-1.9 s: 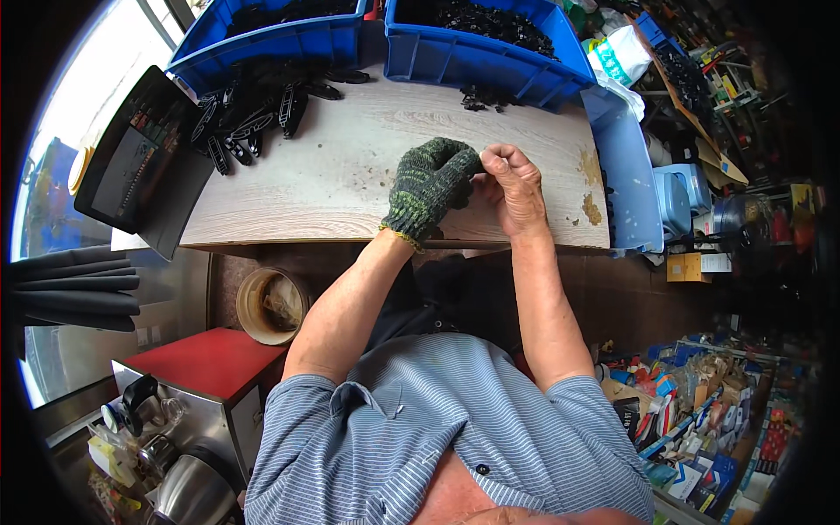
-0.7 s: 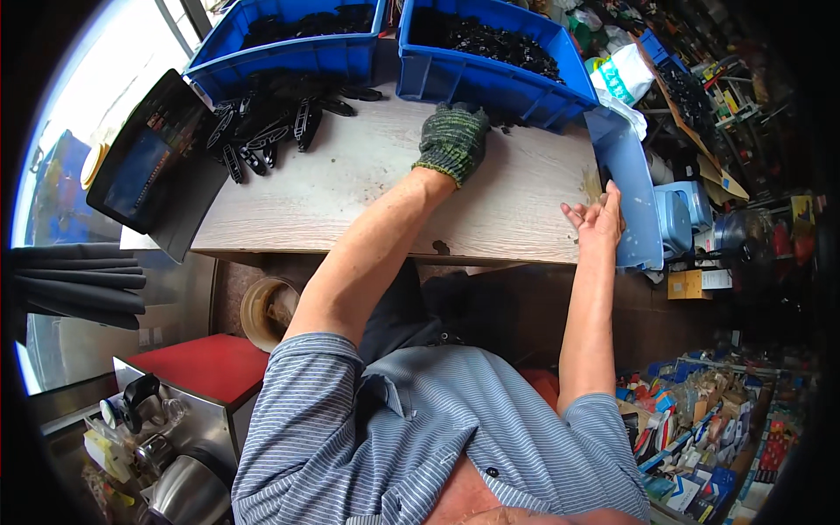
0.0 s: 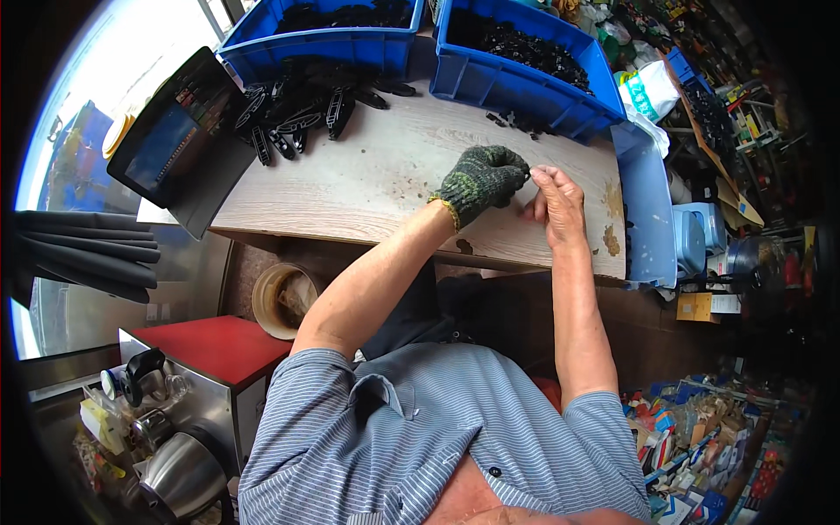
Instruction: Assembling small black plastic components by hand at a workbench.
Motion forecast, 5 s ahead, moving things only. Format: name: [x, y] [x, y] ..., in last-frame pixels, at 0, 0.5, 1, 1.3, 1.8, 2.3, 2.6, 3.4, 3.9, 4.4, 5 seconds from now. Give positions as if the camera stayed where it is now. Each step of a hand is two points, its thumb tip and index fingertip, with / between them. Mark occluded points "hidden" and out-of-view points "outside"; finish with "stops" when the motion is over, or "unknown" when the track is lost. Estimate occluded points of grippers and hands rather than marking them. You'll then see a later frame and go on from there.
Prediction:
black oblong plastic housing: [370, 98] [370, 98] [370, 98] [369, 100] [367, 102] [434, 140] [458, 146] [512, 191] [511, 182] [524, 184] [622, 192]
left hand: [526, 171]/[522, 176] [523, 173]/[520, 168] [502, 172]/[498, 154] [388, 106]/[380, 96] [402, 137]/[408, 117] [428, 141]/[431, 133] [451, 161]/[448, 144] [520, 192]/[515, 184] [510, 176]/[505, 178] [512, 172]/[508, 172] [495, 125]/[500, 118]
right hand: [534, 171]/[531, 174] [540, 172]/[538, 173] [539, 179]/[540, 181] [540, 178]/[541, 180] [541, 178]/[542, 181] [542, 177]/[542, 180] [550, 175]/[548, 178] [528, 182]/[527, 180] [520, 174]/[519, 187] [525, 179]/[528, 199] [630, 190]/[618, 205]

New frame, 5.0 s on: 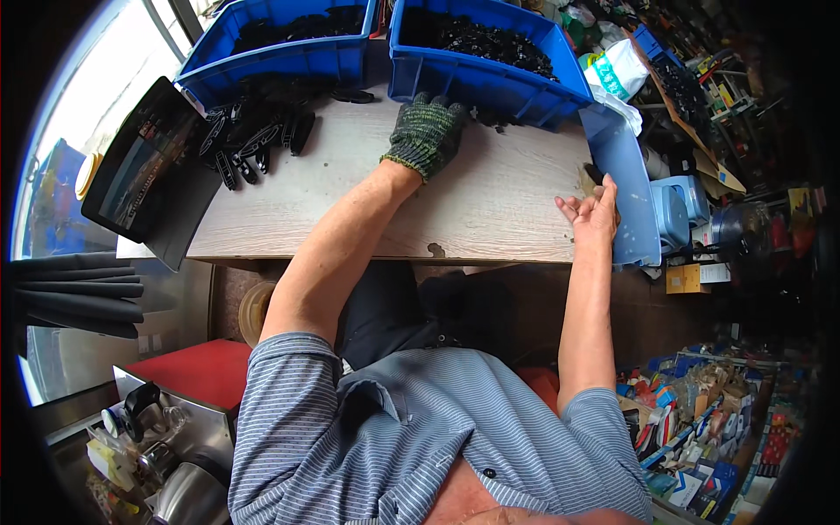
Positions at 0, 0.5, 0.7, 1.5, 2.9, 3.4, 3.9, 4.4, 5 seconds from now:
black oblong plastic housing: [353, 96] [353, 96] [353, 96] [353, 96] [395, 142] [428, 165] [478, 183] [476, 185] [472, 176]
small black clip with spring: hidden [467, 132] [469, 155] [472, 163] [473, 173] [475, 171] hidden hidden hidden
left hand: [455, 121]/[460, 114] [456, 135]/[463, 118] [455, 163]/[464, 145] [463, 175]/[469, 153] [397, 138]/[375, 144] [422, 178]/[415, 170] [483, 186]/[476, 176] [480, 177]/[475, 177] [467, 169]/[463, 175]
right hand: [601, 172]/[591, 188] [521, 163]/[523, 170] [493, 166]/[490, 162] [480, 165]/[475, 164] [486, 168]/[484, 171] [490, 168]/[486, 170] [493, 173]/[492, 170] [487, 171]/[486, 170] [478, 167]/[482, 184]

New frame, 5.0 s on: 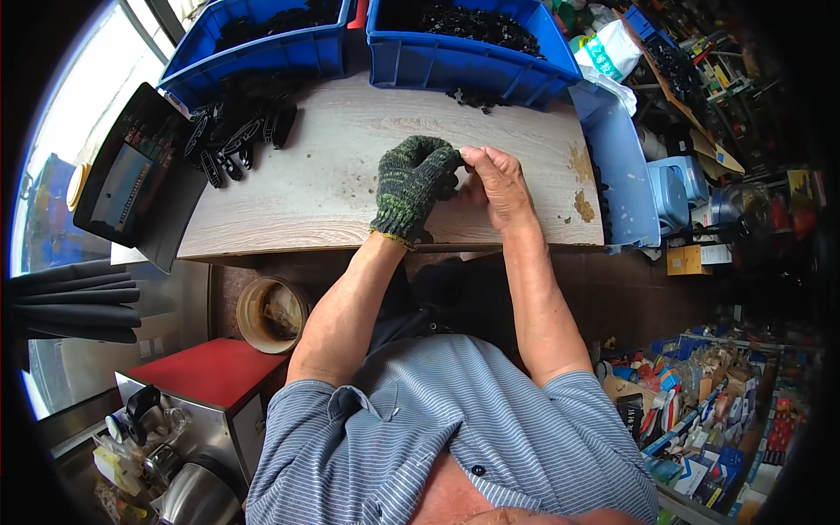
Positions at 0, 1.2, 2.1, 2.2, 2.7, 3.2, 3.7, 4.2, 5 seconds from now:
left hand: [455, 151]/[452, 157] [456, 154]/[453, 143] [417, 158]/[410, 135] [357, 137]/[342, 113] [343, 148]/[350, 123] [356, 156]/[372, 136] [372, 162]/[386, 135] [358, 148]/[357, 126] [471, 134]/[463, 133]
right hand: [467, 149]/[472, 166] [592, 185]/[581, 184] [579, 199]/[575, 206] [577, 198]/[573, 206] [574, 191]/[567, 194] [528, 145]/[531, 153] [493, 112]/[498, 118] [487, 115]/[492, 115] [482, 151]/[481, 154]

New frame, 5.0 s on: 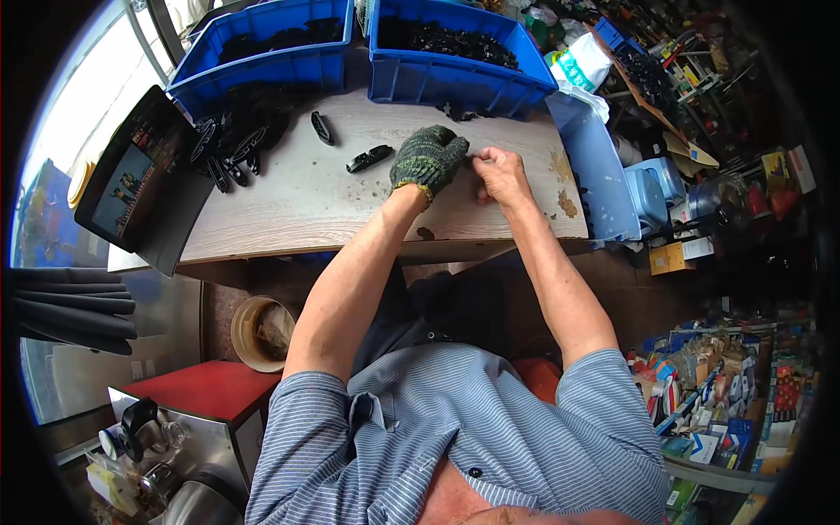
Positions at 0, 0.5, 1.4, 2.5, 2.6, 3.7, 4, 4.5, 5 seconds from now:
black oblong plastic housing: [370, 159] [370, 159] [370, 159] [389, 157] [391, 156] [454, 174] [451, 170] [466, 168] [571, 146]
left hand: [460, 144]/[452, 144] [455, 149]/[455, 146] [462, 149]/[462, 148] [378, 159]/[373, 154] [384, 163]/[378, 156] [451, 167]/[448, 172] [445, 165]/[442, 172] [445, 172]/[439, 161] [450, 181]/[445, 167]
right hand: [470, 159]/[470, 162] [470, 156]/[471, 157] [472, 160]/[474, 153] [485, 160]/[483, 160] [484, 160]/[483, 160] [461, 169]/[459, 167] [460, 164]/[463, 176] [485, 162]/[489, 183] [498, 147]/[502, 157]

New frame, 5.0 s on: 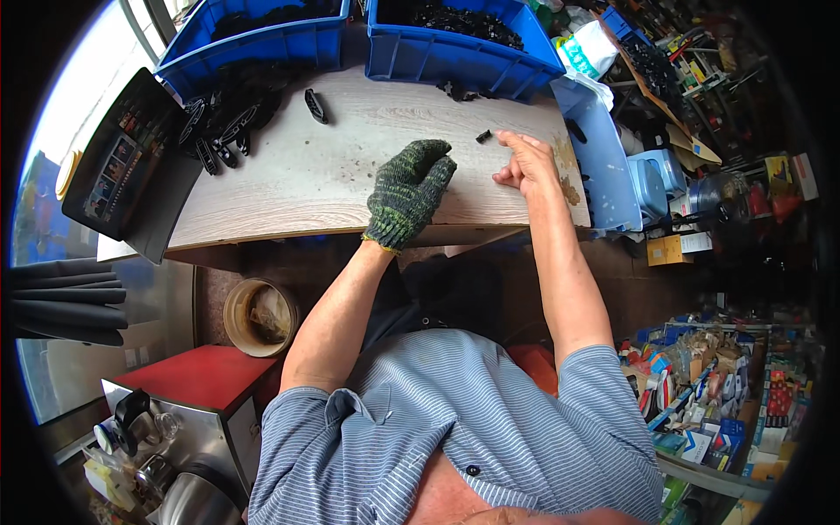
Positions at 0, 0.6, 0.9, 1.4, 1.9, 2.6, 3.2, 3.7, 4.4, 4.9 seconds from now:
black oblong plastic housing: [315, 105] [315, 105] [315, 105] [315, 105] [351, 107] [400, 113] [456, 156] [462, 160] [458, 158] [508, 137]
small black clip with spring: [483, 135] [484, 137] [464, 145] [455, 145] [453, 163] [455, 157] [478, 149] hidden hidden hidden
left hand: [449, 163]/[444, 148] [450, 162]/[446, 147] [454, 153]/[450, 144] [457, 145]/[460, 151] [328, 116]/[338, 91] [394, 114]/[397, 95] [445, 164]/[444, 147] [463, 162]/[462, 154] [453, 152]/[449, 153] [453, 156]/[446, 142]
right hand: [500, 129]/[503, 140] [488, 136]/[491, 143] [472, 147]/[472, 152] [466, 152]/[465, 150] [471, 158]/[470, 160] [471, 156]/[471, 159] [484, 152]/[480, 149] [476, 155]/[476, 151] [463, 152]/[472, 174] [530, 137]/[520, 155]

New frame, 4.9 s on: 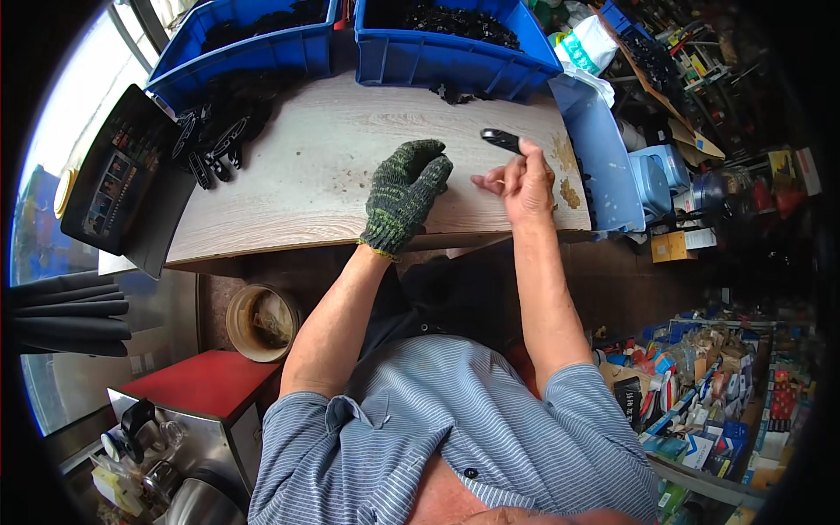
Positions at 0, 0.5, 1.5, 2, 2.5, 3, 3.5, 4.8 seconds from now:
small black clip with spring: hidden hidden [471, 101] [470, 131] [457, 159] [448, 152] [454, 159] [462, 156]
left hand: [445, 162]/[439, 147] [448, 169]/[448, 157] [459, 172]/[457, 154] [446, 164]/[443, 145] [448, 162]/[446, 149] [440, 154]/[440, 146] [240, 136]/[233, 124] [419, 177]/[418, 157]
right hand: [526, 139]/[516, 158] [495, 111]/[498, 113] [474, 107]/[478, 107] [479, 129]/[481, 136] [465, 149]/[457, 160] [454, 157]/[454, 152] [468, 155]/[467, 158] [477, 158]/[470, 157]

